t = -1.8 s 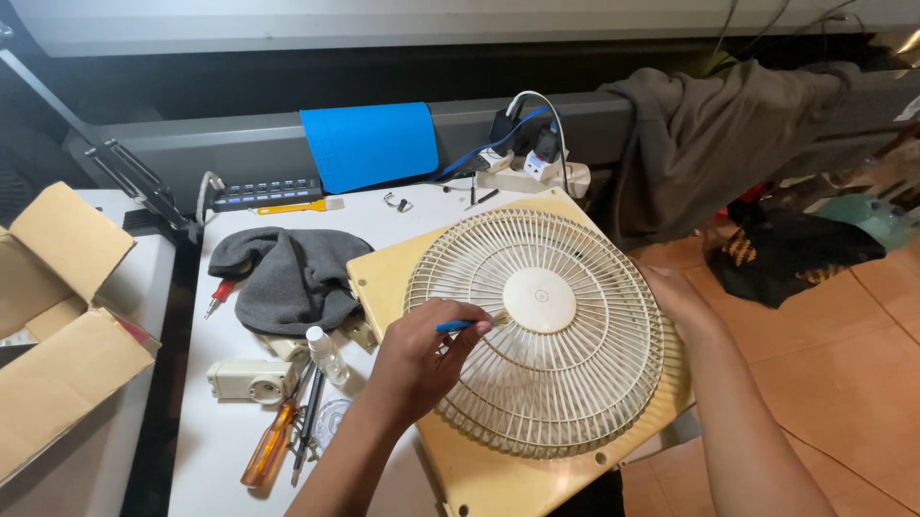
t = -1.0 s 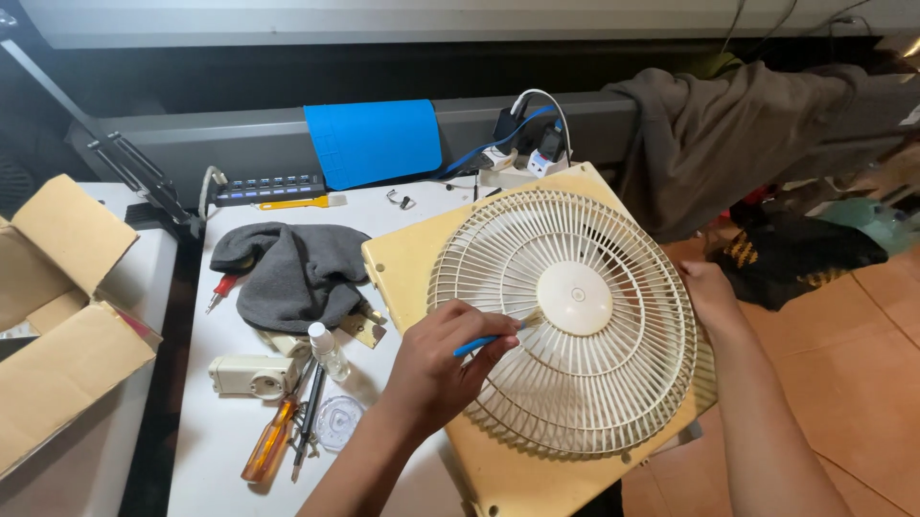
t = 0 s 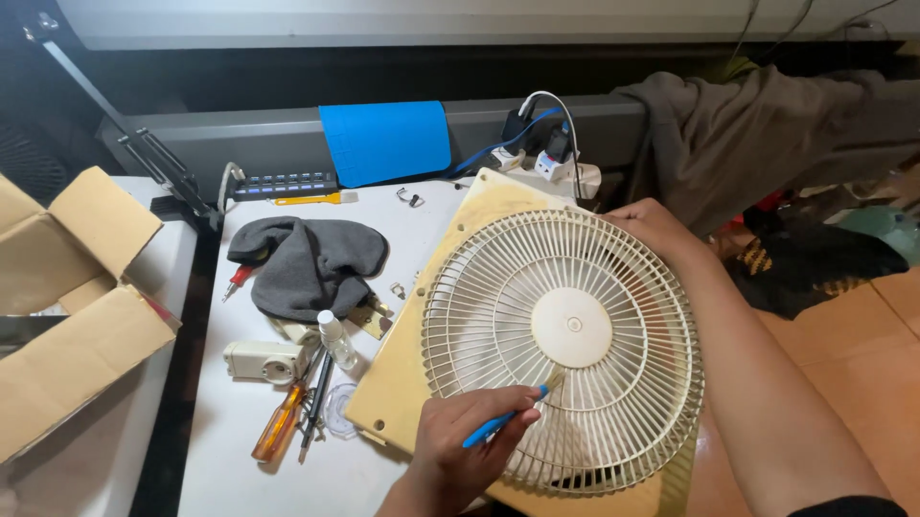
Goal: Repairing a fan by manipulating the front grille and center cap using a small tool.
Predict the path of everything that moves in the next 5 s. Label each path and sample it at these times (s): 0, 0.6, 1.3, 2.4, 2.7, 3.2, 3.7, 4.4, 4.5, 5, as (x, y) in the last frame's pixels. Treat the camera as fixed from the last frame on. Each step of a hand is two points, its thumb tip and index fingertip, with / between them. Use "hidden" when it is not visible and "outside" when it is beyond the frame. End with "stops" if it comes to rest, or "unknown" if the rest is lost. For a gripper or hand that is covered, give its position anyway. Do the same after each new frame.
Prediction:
cream box fan with round wire grille: (565, 342) (527, 320) (529, 301) stops
small blue-handled brush: (510, 414) (491, 388) (476, 317) (489, 302) (484, 302) (478, 298) (466, 304) (486, 304) stops
left hand: (533, 411)/(531, 405) (511, 381)/(509, 371) (490, 315)/(475, 296) (504, 306)/(495, 296) (500, 306)/(491, 298) (497, 302)/(486, 296) (480, 306)/(471, 301) (498, 310)/(495, 305) (492, 313)/(493, 307) (494, 316)/(489, 312)
right hand: (593, 218)/(592, 222) (523, 188)/(532, 201) (505, 200)/(509, 196) (592, 231)/(587, 201) (588, 230)/(579, 218) (588, 225)/(583, 222) (575, 240)/(579, 218) (527, 277)/(520, 243) (526, 280)/(520, 246) (527, 280)/(520, 252)

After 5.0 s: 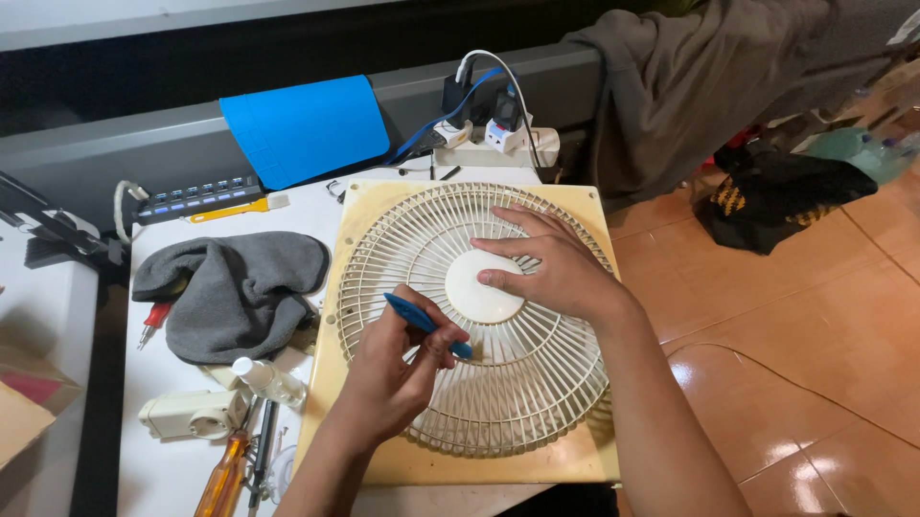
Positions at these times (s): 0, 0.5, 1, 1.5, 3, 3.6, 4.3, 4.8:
left hand: (446, 332)/(440, 328) (451, 328)/(448, 328) (458, 339)/(462, 333) (457, 332)/(462, 335) (452, 334)/(456, 337) (449, 326)/(454, 326) stops
right hand: (484, 279)/(474, 245) (485, 284)/(475, 246) (485, 283)/(475, 247) (485, 284)/(476, 248) (487, 285)/(477, 248) (486, 285)/(478, 249) (487, 284)/(478, 249) (486, 300)/(479, 248)

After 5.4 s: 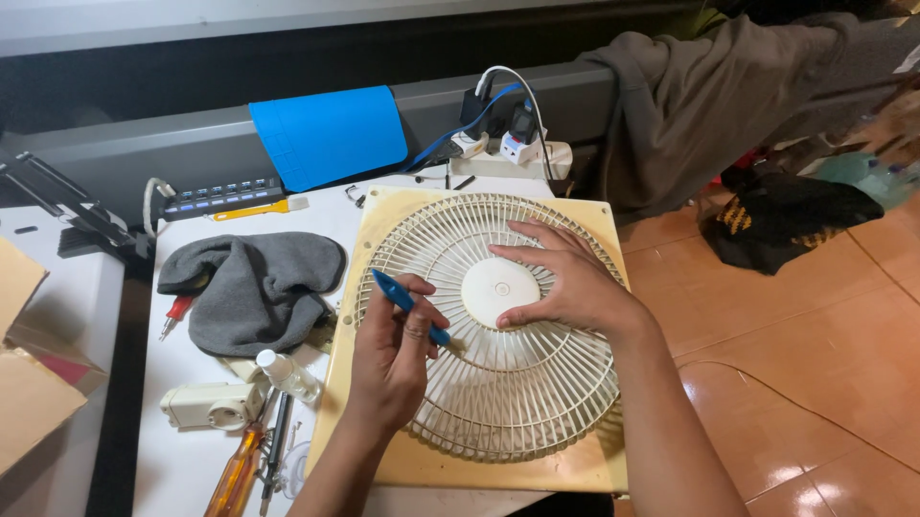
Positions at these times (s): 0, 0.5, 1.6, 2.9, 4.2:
small blue-handled brush: (414, 309) (437, 319) (398, 314) (438, 319) (417, 323)
left hand: (421, 306)/(432, 295) (444, 312)/(450, 315) (405, 304)/(413, 300) (453, 316)/(458, 314) (431, 319)/(434, 308)
right hand: (501, 327)/(490, 251) (503, 327)/(492, 251) (488, 335)/(481, 258) (488, 336)/(483, 258) (470, 329)/(472, 262)

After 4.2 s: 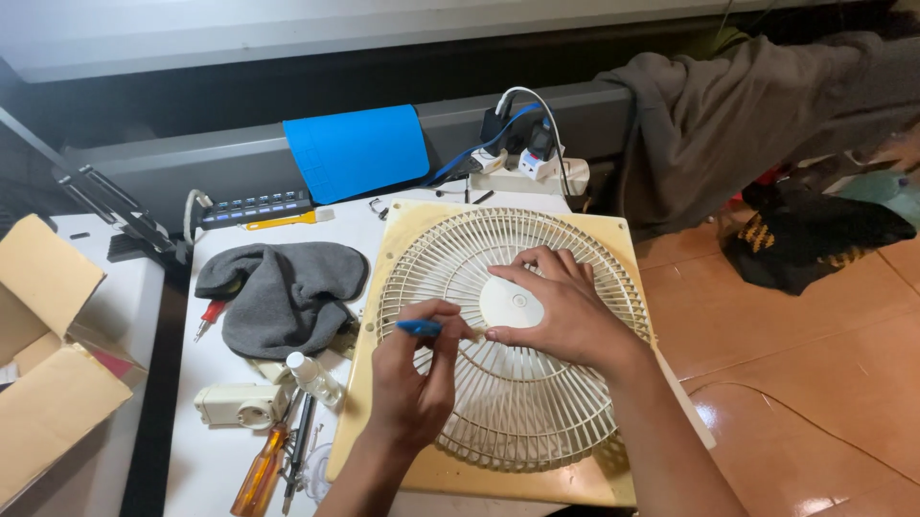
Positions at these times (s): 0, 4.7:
small blue-handled brush: (436, 330) (353, 463)
left hand: (449, 327)/(452, 316) (364, 444)/(386, 443)
right hand: (485, 339)/(488, 274) (576, 286)/(585, 253)

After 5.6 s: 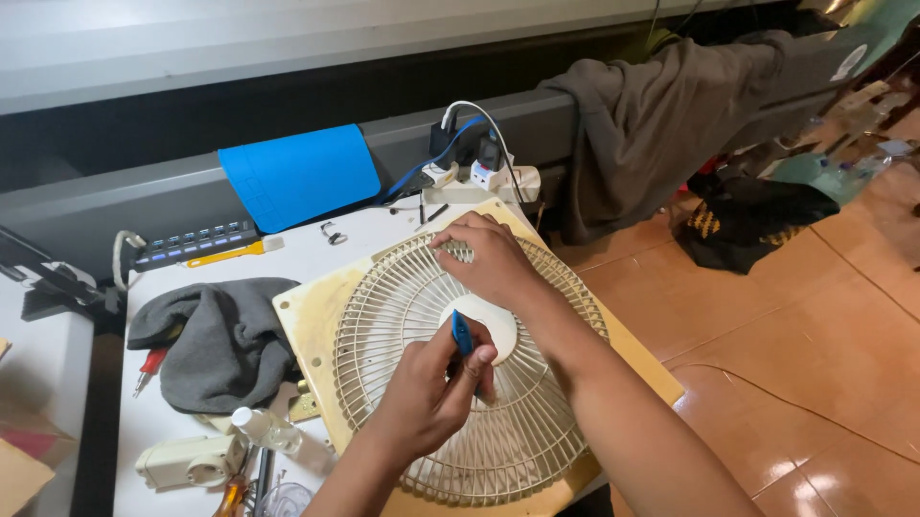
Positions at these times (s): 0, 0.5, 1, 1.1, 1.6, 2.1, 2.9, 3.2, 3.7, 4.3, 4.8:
small blue-handled brush: (466, 345) (462, 358) (469, 363) (466, 360) (449, 358) (452, 358) (439, 346) (442, 355) (438, 346) stops
left hand: (492, 351)/(493, 354) (489, 362)/(489, 364) (486, 363)/(487, 369) (488, 363)/(489, 366) (471, 355)/(471, 356) (468, 351)/(471, 357) (458, 345)/(466, 349) (460, 349)/(467, 351) (460, 352)/(459, 366) (463, 346)/(467, 356) (458, 350)/(468, 350)
right hand: (440, 253)/(432, 249) (440, 248)/(439, 224) (435, 244)/(430, 233) stops

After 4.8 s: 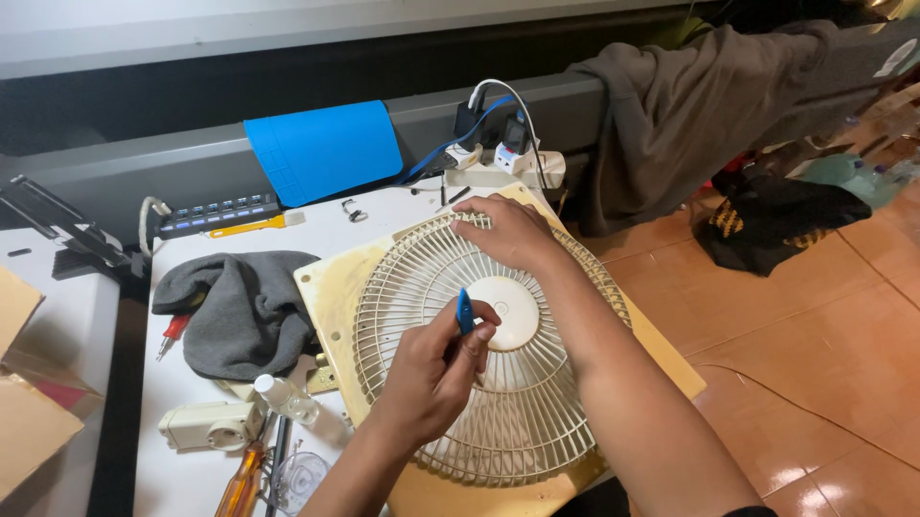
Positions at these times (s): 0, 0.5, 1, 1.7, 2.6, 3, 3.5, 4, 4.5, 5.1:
small blue-handled brush: (467, 320) (444, 310) (456, 317) (441, 319) (457, 316) (452, 320) (435, 309) (405, 299) (431, 307) (428, 309)
left hand: (483, 329)/(493, 329) (464, 313)/(472, 317) (478, 320)/(484, 325) (462, 320)/(476, 327) (471, 322)/(482, 321) (470, 319)/(482, 311) (458, 312)/(469, 301) (426, 298)/(441, 294) (457, 308)/(463, 293) (452, 311)/(459, 309)

